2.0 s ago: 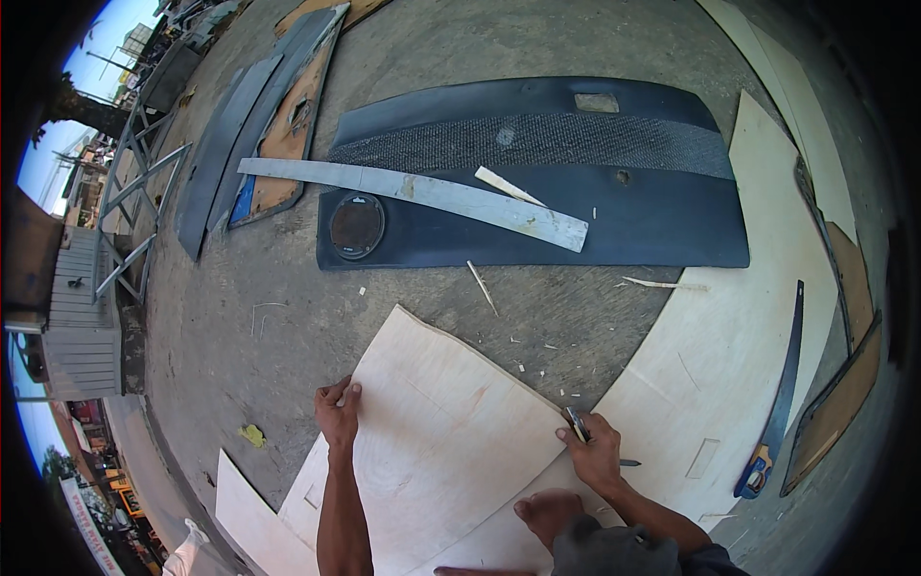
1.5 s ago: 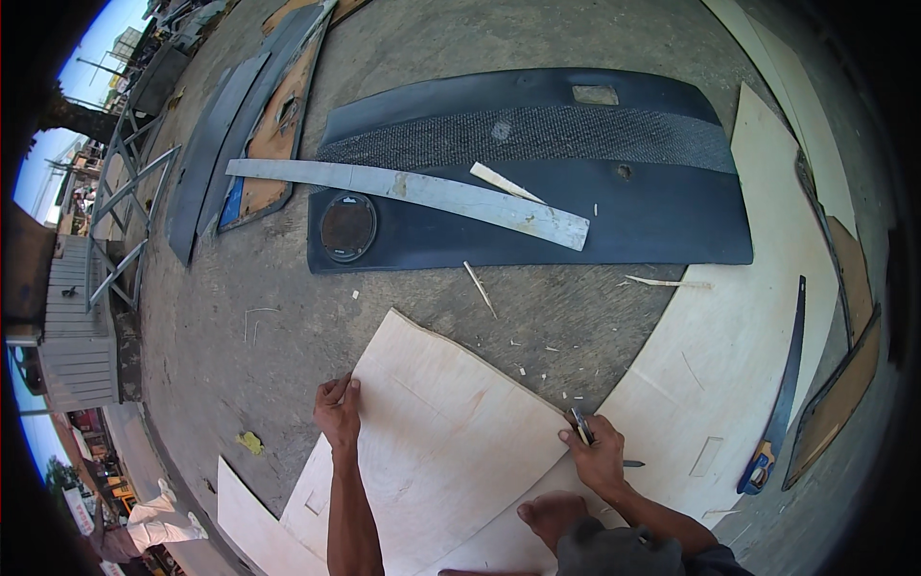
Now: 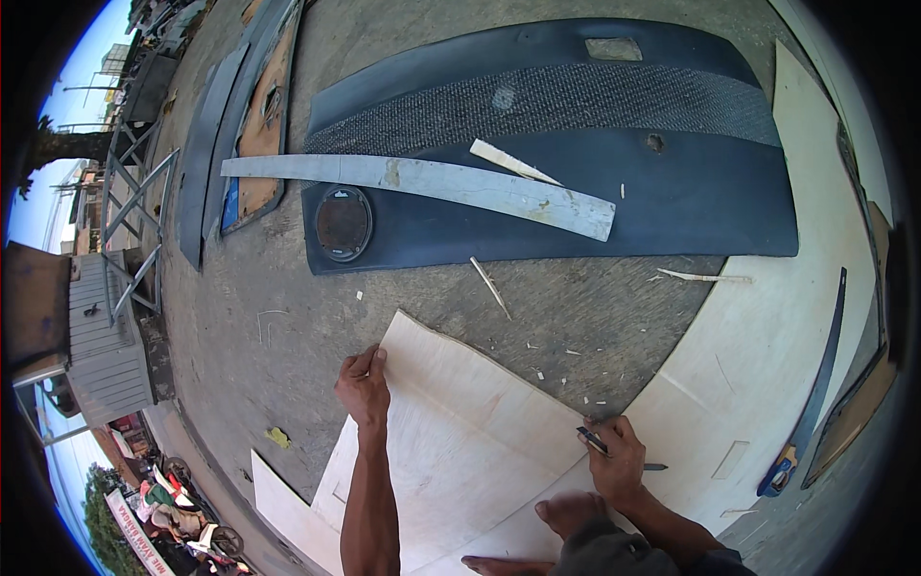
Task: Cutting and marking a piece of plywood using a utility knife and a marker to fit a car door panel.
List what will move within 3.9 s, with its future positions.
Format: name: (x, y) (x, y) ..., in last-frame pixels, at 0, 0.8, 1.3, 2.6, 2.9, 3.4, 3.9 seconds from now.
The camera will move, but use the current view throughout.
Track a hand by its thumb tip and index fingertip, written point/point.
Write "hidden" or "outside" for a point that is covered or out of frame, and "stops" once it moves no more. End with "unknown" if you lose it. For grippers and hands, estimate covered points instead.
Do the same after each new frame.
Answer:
cut plywood panel with small rectangular cutout: (439, 468) (439, 470) (433, 471) (405, 487) (402, 477) (423, 477) (432, 482)
yellow utility knife: (594, 441) (593, 429) (595, 424) (650, 360) (619, 372) (594, 393) (593, 403)
left hand: (379, 352)/(372, 344) (379, 351)/(370, 342) (356, 416)/(345, 404) (343, 469)/(335, 458) (341, 466)/(334, 458) (360, 404)/(347, 387) (370, 388)/(357, 372)
right hand: (583, 439)/(587, 425) (581, 432)/(586, 414) (583, 430)/(586, 414) (627, 379)/(635, 358) (604, 392)/(614, 369) (580, 408)/(591, 389) (581, 416)/(590, 401)

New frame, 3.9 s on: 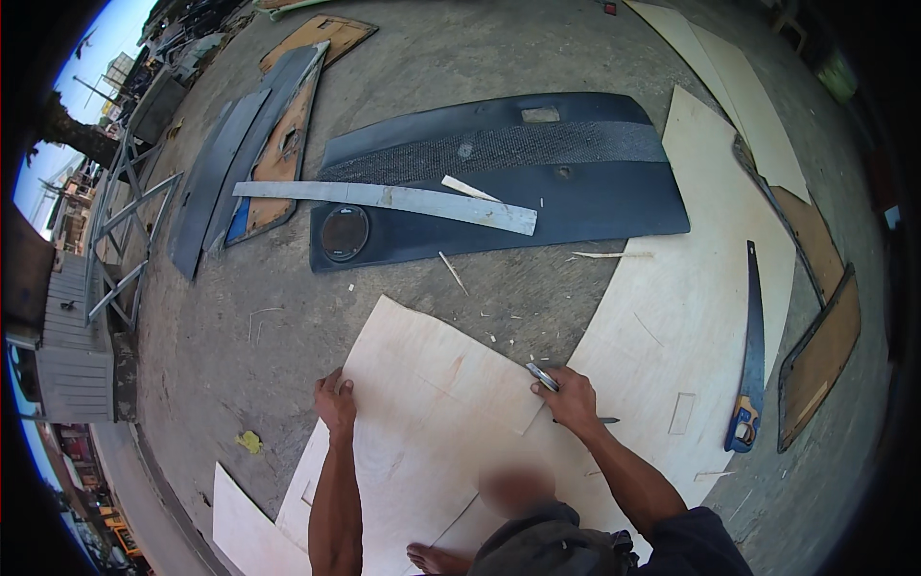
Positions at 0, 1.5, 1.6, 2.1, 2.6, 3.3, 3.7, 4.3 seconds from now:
yellow utility knife: (544, 377) (552, 373) (553, 372) (557, 370) (560, 365) (611, 376) (632, 385) (632, 385)
black marker pen: (602, 420) (602, 420) (602, 420) (602, 420) (602, 420) (602, 420) (573, 423) (572, 396)
left hand: (348, 384)/(337, 370) (373, 380)/(344, 361) (373, 379)/(344, 361) (372, 383)/(342, 366) (331, 435)/(320, 422) (363, 428)/(344, 407) (499, 439)/(492, 397) (497, 444)/(493, 400)
right hand: (534, 387)/(541, 377) (539, 385)/(541, 369) (540, 384)/(541, 369) (545, 383)/(548, 368) (545, 380)/(549, 365) (605, 390)/(610, 372) (590, 436)/(591, 421) (551, 395)/(552, 385)

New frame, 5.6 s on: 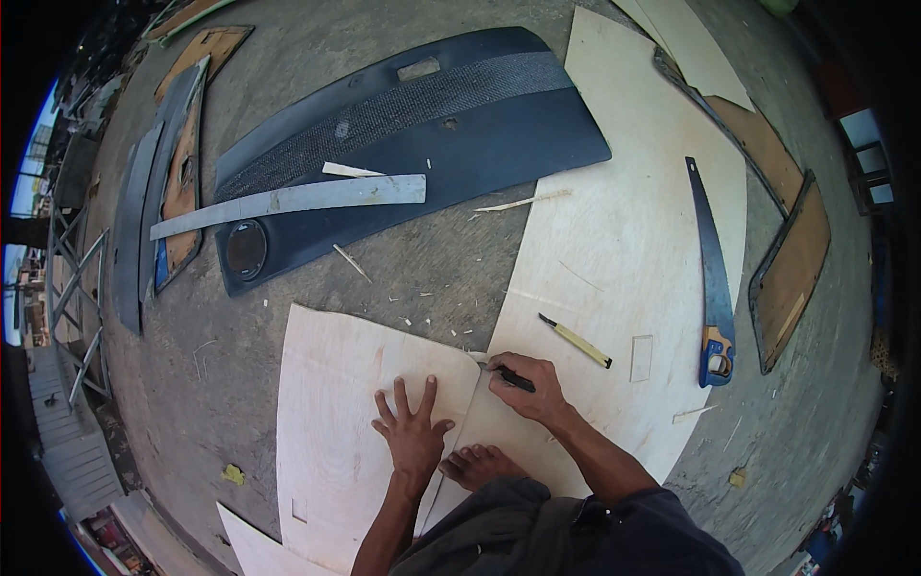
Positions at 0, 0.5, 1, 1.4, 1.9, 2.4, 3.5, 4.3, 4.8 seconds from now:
cut plywood panel with small rectangular cutout: (364, 454) (364, 454) (364, 454) (364, 454) (364, 454) (364, 454) (364, 454) (364, 454) (371, 474)
black marker pen: (512, 377) (513, 379) (499, 406) (500, 400) (492, 413) (484, 439) (425, 574) (300, 497) (278, 484)
left hand: (449, 426)/(432, 381) (448, 426)/(431, 381) (446, 424)/(429, 378) (446, 420)/(429, 375) (447, 421)/(429, 375) (445, 425)/(430, 384) (380, 548)/(364, 543) (388, 550)/(368, 545) (409, 554)/(381, 555)
right hand: (494, 378)/(493, 367) (494, 381)/(492, 368) (489, 404)/(490, 387) (485, 409)/(484, 392) (479, 428)/(480, 404) (472, 440)/(467, 425) (437, 573)/(429, 572) (324, 505)/(313, 503) (298, 497)/(284, 494)

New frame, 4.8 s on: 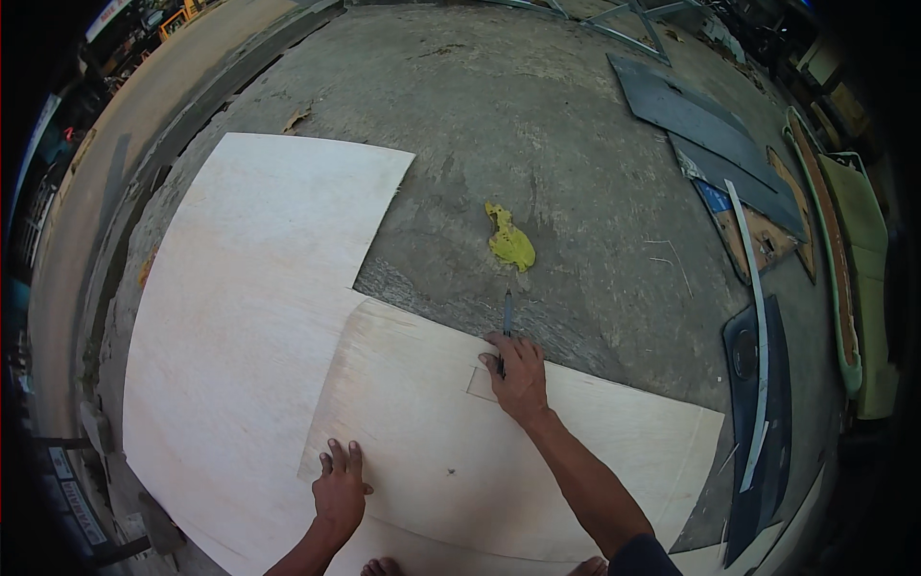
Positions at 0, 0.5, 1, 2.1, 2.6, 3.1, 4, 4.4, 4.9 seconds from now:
cut plywood panel with small rectangular cutout: (521, 461) (517, 458) (520, 457) (547, 463) (557, 462) (555, 462) (557, 456) (553, 466) (553, 466)
black marker pen: (507, 328) (502, 331) (509, 330) (718, 406) (713, 431) (705, 403) (705, 404) (710, 410) (715, 407)
left hand: (369, 490)/(352, 445) (363, 498)/(343, 452) (366, 497)/(348, 449) (340, 459)/(332, 414) (340, 435)/(340, 389) (320, 457)/(312, 411) (334, 473)/(316, 417) (568, 490)/(598, 442) (627, 496)/(653, 446)
right hand: (485, 359)/(489, 337) (481, 365)/(488, 346) (485, 374)/(492, 348) (690, 423)/(703, 413) (696, 438)/(706, 434) (692, 412)/(698, 406) (690, 410)/(697, 408) (694, 415)/(701, 413) (716, 397)/(703, 393)

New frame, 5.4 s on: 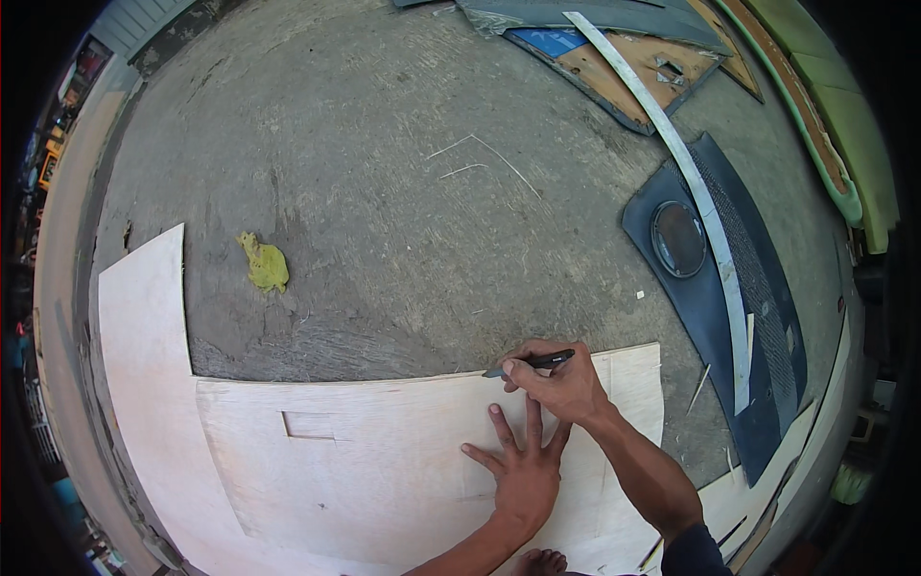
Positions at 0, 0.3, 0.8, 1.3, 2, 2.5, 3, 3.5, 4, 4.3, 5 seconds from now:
black marker pen: (532, 363) (499, 363) (536, 363) (660, 355) (655, 364) (593, 361) (638, 345) (627, 345) (606, 348) (653, 337) (677, 333)
right hand: (514, 366)/(504, 365) (481, 367)/(473, 366) (527, 361)/(515, 357) (643, 360)/(651, 339) (625, 348)/(627, 328) (570, 351)/(560, 356) (611, 338)/(604, 348) (599, 340)/(595, 352) (586, 342)/(593, 353) (627, 333)/(627, 346) (649, 330)/(650, 343)

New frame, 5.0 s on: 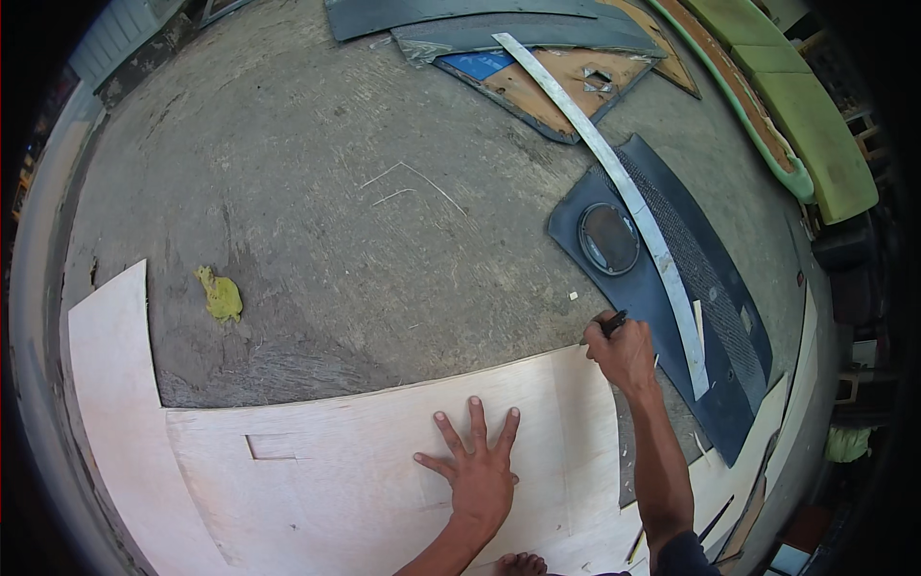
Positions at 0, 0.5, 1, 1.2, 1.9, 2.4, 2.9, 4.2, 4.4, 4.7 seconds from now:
yellow utility knife: hidden hidden (615, 537) (664, 460) hidden hidden hidden hidden hidden hidden
black marker pen: (607, 325) (661, 388) (620, 430) stops
left hand: (515, 479)/(516, 417) (500, 478)/(497, 409) (499, 474)/(510, 393) (496, 457)/(512, 396) (498, 454)/(523, 403) stops
right hand: (585, 328)/(589, 340) (647, 405)/(657, 383) (612, 545)/(624, 542) (650, 476)/(650, 472) (555, 369)/(516, 354) (553, 369)/(515, 357) (584, 361)/(548, 353) (564, 368)/(531, 355) stops

